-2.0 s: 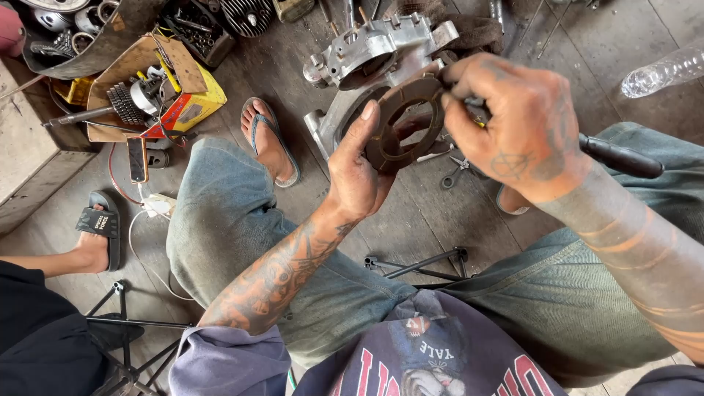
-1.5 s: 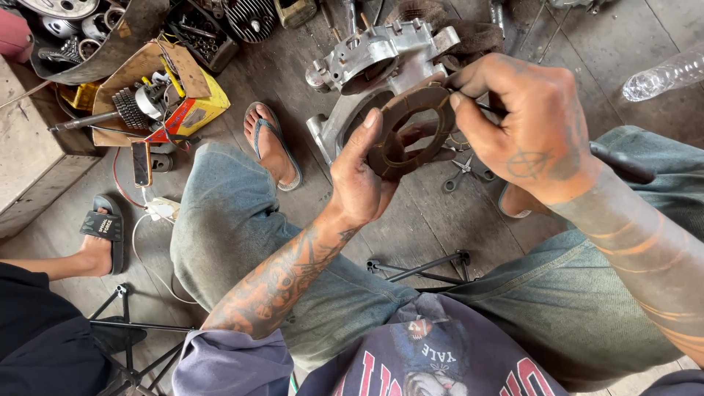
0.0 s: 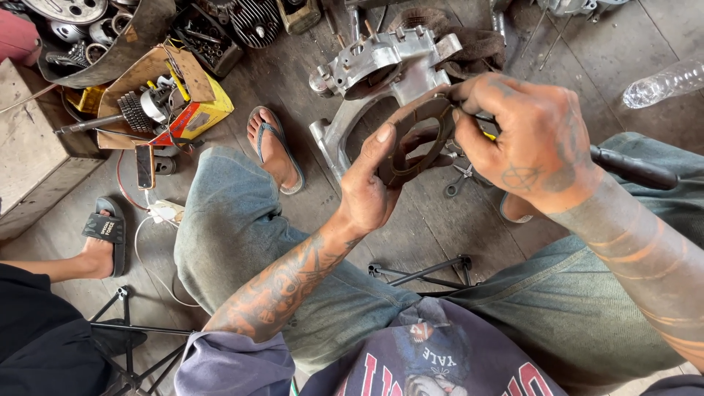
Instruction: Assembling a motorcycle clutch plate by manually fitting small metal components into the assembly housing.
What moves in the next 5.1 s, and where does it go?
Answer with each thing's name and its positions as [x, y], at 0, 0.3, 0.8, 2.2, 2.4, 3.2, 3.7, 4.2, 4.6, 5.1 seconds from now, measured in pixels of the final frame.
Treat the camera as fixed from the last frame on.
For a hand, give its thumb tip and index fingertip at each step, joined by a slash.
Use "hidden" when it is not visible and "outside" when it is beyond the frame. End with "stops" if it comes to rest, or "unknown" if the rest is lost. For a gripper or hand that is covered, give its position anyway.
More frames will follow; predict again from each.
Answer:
brown ring-shaped clutch friction plate: [417, 141] [419, 142] [418, 141] [404, 105] [423, 118] [433, 121] [432, 123] [430, 122] [426, 124] [432, 124]
thin metal file with black handle: [611, 160] [612, 163] [618, 160] [492, 125] [522, 111] [699, 147] [686, 150] [666, 159] [650, 159] [660, 161]
left hand: [390, 124]/[437, 92] [390, 126]/[440, 95] [390, 126]/[437, 97] [338, 106]/[396, 48] [354, 120]/[428, 45] [384, 96]/[454, 50] [386, 106]/[444, 78] [390, 105]/[444, 66] [390, 109]/[445, 64] [397, 115]/[452, 63]
right hand: [462, 108]/[466, 112] [468, 105]/[461, 105] [467, 112]/[472, 115] [445, 131]/[455, 133] [471, 114]/[488, 122] [511, 74]/[511, 87] [502, 75]/[506, 95] [487, 78]/[494, 92] [479, 89]/[483, 94] [492, 75]/[500, 83]

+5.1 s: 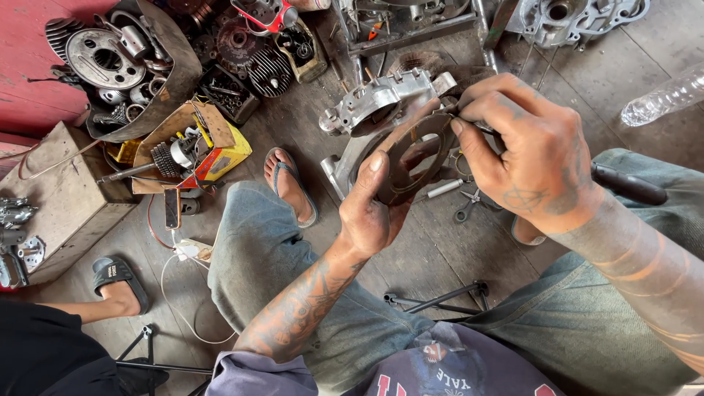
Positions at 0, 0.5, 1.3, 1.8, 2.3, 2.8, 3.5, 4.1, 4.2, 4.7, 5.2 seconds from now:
brown ring-shaped clutch friction plate: [415, 158] [411, 155] [408, 154] [412, 157] [386, 140] [427, 138] [429, 145] [405, 126] [398, 123] [391, 128] [407, 130]
thin metal file with black handle: [608, 178] [597, 180] [593, 178] [597, 179] [480, 155] [524, 129] [645, 165] [544, 106] [541, 108] [500, 145] [594, 182]
left hand: [381, 154]/[429, 108] [379, 149]/[424, 104] [374, 151]/[420, 103] [375, 156]/[421, 106] [322, 125]/[373, 76] [364, 153]/[408, 119] [386, 139]/[435, 93] [347, 114]/[391, 84] [337, 109]/[380, 77] [339, 105]/[358, 95] [344, 108]/[404, 94]
right hand: [460, 116]/[468, 122] [449, 129]/[453, 133] [447, 125]/[452, 129] [454, 115]/[466, 121] [439, 153]/[449, 160] [475, 122]/[486, 128] [481, 105]/[485, 110] [500, 94]/[513, 104] [496, 95]/[504, 106] [452, 148]/[460, 157] [443, 161]/[445, 163]

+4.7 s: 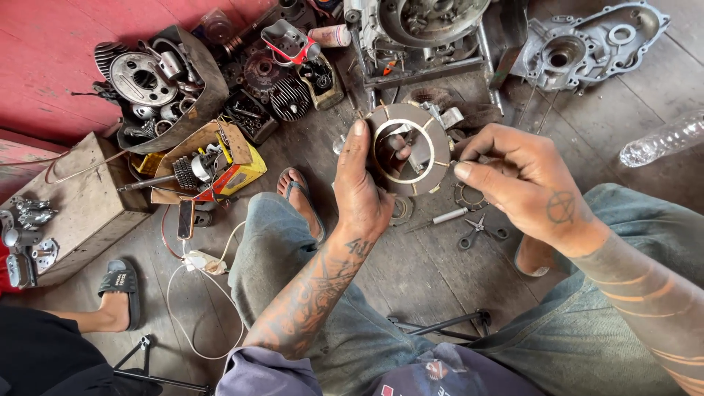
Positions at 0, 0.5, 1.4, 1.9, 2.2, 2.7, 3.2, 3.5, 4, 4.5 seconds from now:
brown ring-shaped clutch friction plate: [405, 150] [419, 151] [406, 170] [410, 156] [435, 172] [436, 175] [434, 175] [435, 177] [425, 164] [421, 155]
thin metal file with black handle: [500, 167] [581, 201] [564, 193] [606, 186] [656, 188] [641, 190] [641, 189] [648, 187] [581, 127] [516, 165]
left hand: [360, 127]/[377, 119] [365, 130]/[418, 121] [371, 178]/[408, 93] [382, 149]/[404, 94] [416, 163]/[429, 129] [428, 168]/[440, 140] [427, 170]/[439, 143] [425, 169]/[435, 144] [402, 157]/[406, 130] [398, 160]/[401, 116]
right hand: [459, 168]/[465, 176] [450, 178]/[452, 181] [426, 221]/[442, 227] [466, 225]/[461, 215] [506, 144]/[500, 141] [486, 150]/[479, 149] [481, 149]/[477, 153] [487, 144]/[482, 144] [535, 111]/[535, 113] [474, 168]/[470, 164]

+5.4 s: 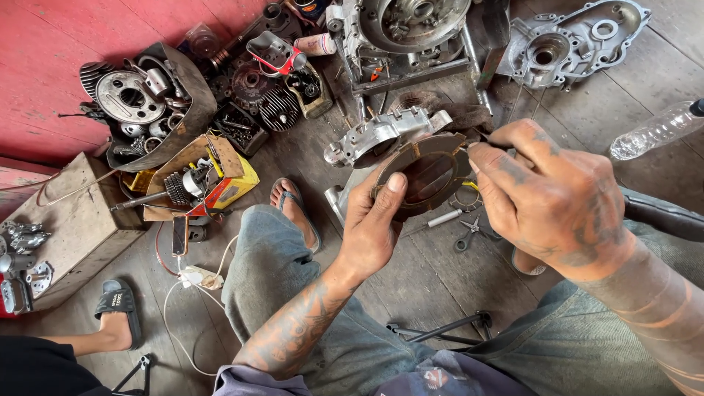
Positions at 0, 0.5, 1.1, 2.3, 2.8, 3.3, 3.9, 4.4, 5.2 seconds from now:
brown ring-shaped clutch friction plate: [424, 174] [420, 174] [420, 175] [419, 174] [380, 164] [434, 176] [433, 181] [432, 183] [439, 189]
thin metal file with black handle: [640, 208] [634, 215] [639, 204] [638, 203] [480, 157] [505, 148] [639, 183] [647, 190] [669, 183]
left hand: [399, 176]/[424, 143] [399, 175]/[422, 142] [399, 175]/[422, 143] [400, 181]/[418, 143] [365, 196]/[343, 169] [404, 179]/[410, 123] [413, 180]/[433, 147] [415, 185]/[430, 147] [416, 194]/[431, 153]
right hand: [485, 154]/[474, 155] [465, 156]/[472, 153] [468, 152]/[474, 150] [479, 156]/[468, 163] [451, 163]/[449, 161] [466, 150]/[467, 149] [487, 139]/[477, 140] [489, 145]/[480, 149] [513, 112]/[512, 112]

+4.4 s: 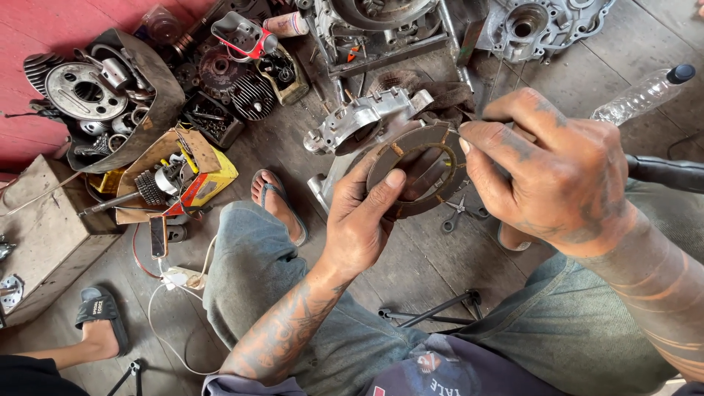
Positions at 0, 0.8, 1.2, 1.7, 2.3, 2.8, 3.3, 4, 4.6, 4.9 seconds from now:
brown ring-shaped clutch friction plate: [418, 171] [426, 177] [381, 142] [417, 158] [414, 144] [413, 141] [425, 143] [420, 157] [421, 183] [402, 154]
thin metal file with black handle: [644, 168] [666, 159] [491, 157] [500, 142] [527, 193] [515, 253] [430, 150] [430, 149] [427, 137] [446, 141]
left hand: [400, 174]/[414, 132] [402, 184]/[415, 138] [347, 154]/[342, 101] [376, 159]/[404, 130] [386, 130]/[397, 108] [399, 134]/[406, 109] [400, 143]/[408, 110] [395, 147]/[408, 139] [419, 162]/[426, 155] [376, 136]/[387, 133]
right hand: [476, 127]/[467, 131] [500, 89]/[500, 90] [450, 171]/[444, 173] [462, 150]/[458, 150] [502, 101]/[509, 105] [459, 143]/[447, 131] [431, 157]/[426, 145] [436, 160]/[433, 152] [437, 143]/[439, 147] [458, 147]/[458, 140]

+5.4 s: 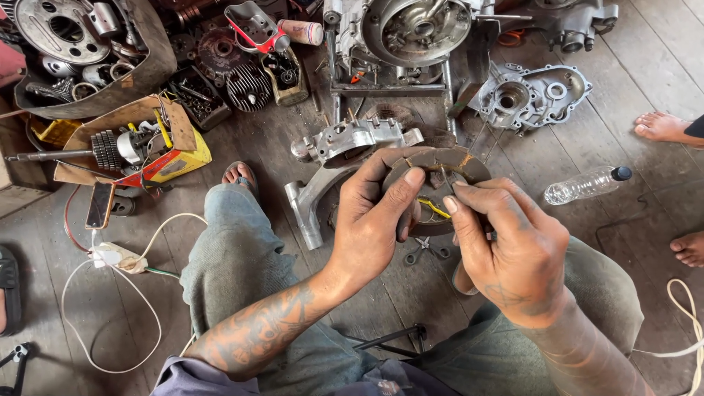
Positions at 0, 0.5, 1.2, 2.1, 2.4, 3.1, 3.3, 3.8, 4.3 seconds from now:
brown ring-shaped clutch friction plate: [437, 189] [433, 192] [426, 190] [423, 185] [421, 186] [447, 206] [434, 175] [428, 164] [428, 169]
thin metal file with black handle: [448, 183] [441, 187] [436, 182] [429, 183] [431, 181] [524, 206] [545, 210] [506, 236] [463, 174]
left hand: [417, 173]/[429, 154] [417, 181]/[428, 163] [412, 179]/[420, 169] [408, 186]/[416, 170] [411, 185]/[419, 171] [439, 198]/[446, 179] [412, 165]/[419, 154] [403, 154]/[410, 142] [407, 162]/[415, 145]
right hand: [457, 198]/[457, 191] [447, 202]/[451, 196] [443, 197]/[445, 191] [440, 195]/[436, 188] [440, 192]/[439, 185] [496, 162]/[497, 164] [575, 149]/[578, 150] [507, 179]/[503, 170] [470, 192]/[472, 186]

